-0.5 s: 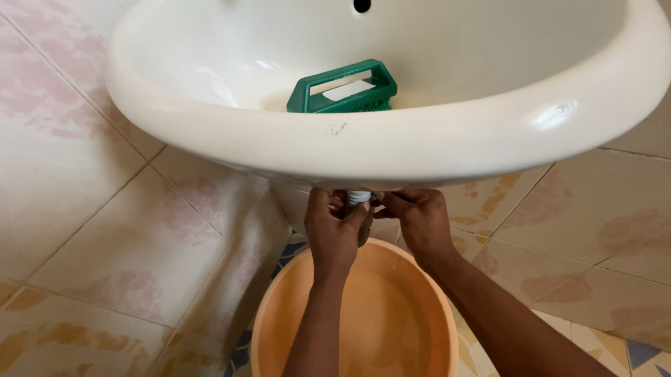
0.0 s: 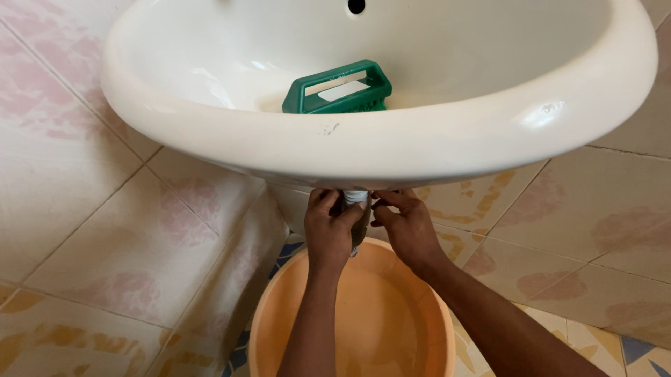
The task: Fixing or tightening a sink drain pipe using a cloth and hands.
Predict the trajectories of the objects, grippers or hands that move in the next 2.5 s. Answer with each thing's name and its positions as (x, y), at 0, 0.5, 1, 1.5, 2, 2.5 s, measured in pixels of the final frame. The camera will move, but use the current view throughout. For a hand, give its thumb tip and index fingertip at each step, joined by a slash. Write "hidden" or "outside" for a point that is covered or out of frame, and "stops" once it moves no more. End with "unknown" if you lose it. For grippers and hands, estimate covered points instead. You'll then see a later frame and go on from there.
left hand: (361, 203)/(349, 188) (364, 206)/(350, 188) (364, 206)/(349, 186) (364, 206)/(350, 184) (358, 204)/(344, 185) (344, 201)/(334, 184)

